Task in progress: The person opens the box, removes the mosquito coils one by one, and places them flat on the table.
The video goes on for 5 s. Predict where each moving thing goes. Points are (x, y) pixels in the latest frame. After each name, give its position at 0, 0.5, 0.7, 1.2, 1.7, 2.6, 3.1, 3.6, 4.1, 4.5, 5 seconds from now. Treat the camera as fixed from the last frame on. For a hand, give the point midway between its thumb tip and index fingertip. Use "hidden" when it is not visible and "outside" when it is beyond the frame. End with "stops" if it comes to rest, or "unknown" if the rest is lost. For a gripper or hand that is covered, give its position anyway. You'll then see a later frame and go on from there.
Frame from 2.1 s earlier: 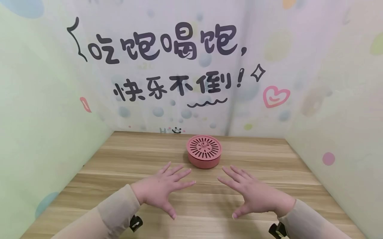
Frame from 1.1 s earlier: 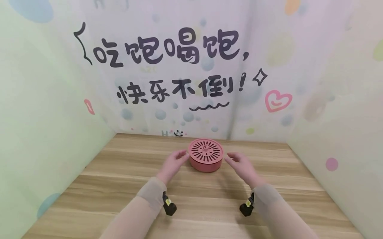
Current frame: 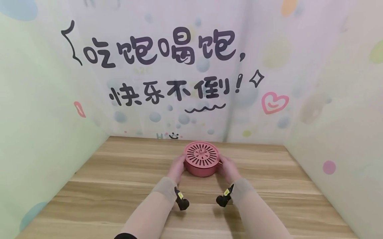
round pink box: (202, 165) (201, 169) (201, 173) (199, 183) (199, 189) stops
pink slotted lid: (202, 155) (201, 158) (201, 162) (199, 171) (198, 176) (199, 176) (199, 176) (199, 176) (190, 167) (166, 160) (151, 165)
left hand: (186, 153) (185, 157) (184, 160) (181, 170) (179, 176) (194, 165) (202, 172) (201, 171) (190, 161) (166, 154) (151, 157)
right hand: (217, 155) (217, 160) (218, 162) (216, 173) (217, 177) (217, 178) (216, 181) (214, 183) stops

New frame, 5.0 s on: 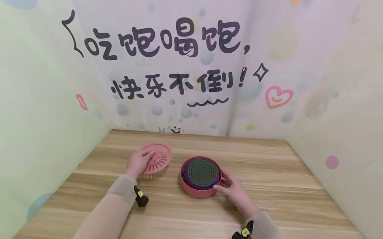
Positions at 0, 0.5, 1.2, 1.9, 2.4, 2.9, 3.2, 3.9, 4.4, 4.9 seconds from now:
left hand: (154, 152) (154, 157) (153, 158) (155, 151) (175, 160) (184, 172) stops
right hand: (216, 177) (216, 177) (216, 177) (216, 177) (216, 177) (216, 177) (216, 177) (216, 176) (214, 166) (210, 164)

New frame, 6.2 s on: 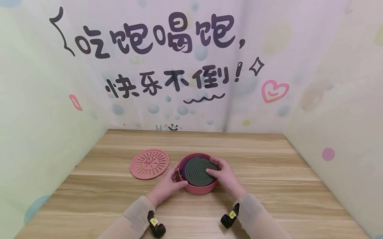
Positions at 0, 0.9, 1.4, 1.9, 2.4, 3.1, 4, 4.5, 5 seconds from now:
right hand: (207, 164) (208, 162) (198, 159) (198, 160) (215, 160) (212, 167) (214, 167) stops

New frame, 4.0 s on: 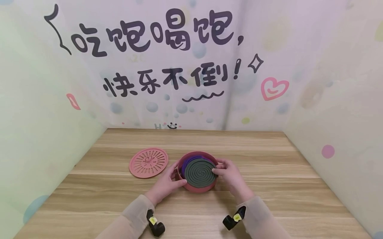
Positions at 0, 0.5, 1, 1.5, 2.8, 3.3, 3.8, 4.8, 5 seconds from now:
dark green mosquito coil: (200, 173) (202, 173) (201, 172) (200, 172) (201, 170) (201, 170) (210, 160) (228, 147) (227, 148)
right hand: (213, 165) (215, 165) (214, 163) (212, 164) (209, 164) (210, 165) (220, 157) (236, 147) (235, 148)

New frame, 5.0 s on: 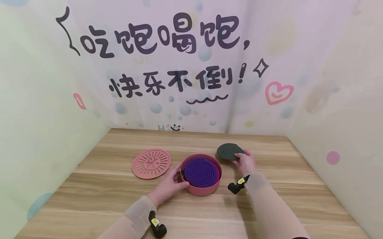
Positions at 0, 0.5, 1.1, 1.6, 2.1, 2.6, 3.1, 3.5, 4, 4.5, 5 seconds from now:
right hand: (239, 152) (238, 155) (236, 151) (237, 153) (241, 154) (242, 156) (225, 153) (216, 156) (211, 157) stops

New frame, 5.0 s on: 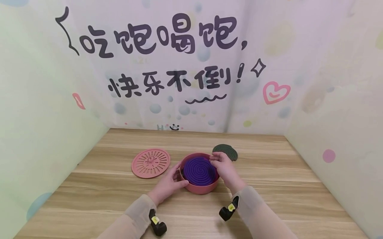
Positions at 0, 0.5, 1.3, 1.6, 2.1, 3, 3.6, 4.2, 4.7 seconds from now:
purple mosquito coil: (200, 171) (200, 171) (199, 170) (199, 170) (198, 171) (199, 170) (200, 169) (202, 165) (219, 154)
right hand: (211, 157) (212, 155) (209, 157) (209, 157) (209, 159) (207, 161) (208, 161) (212, 159) (228, 150)

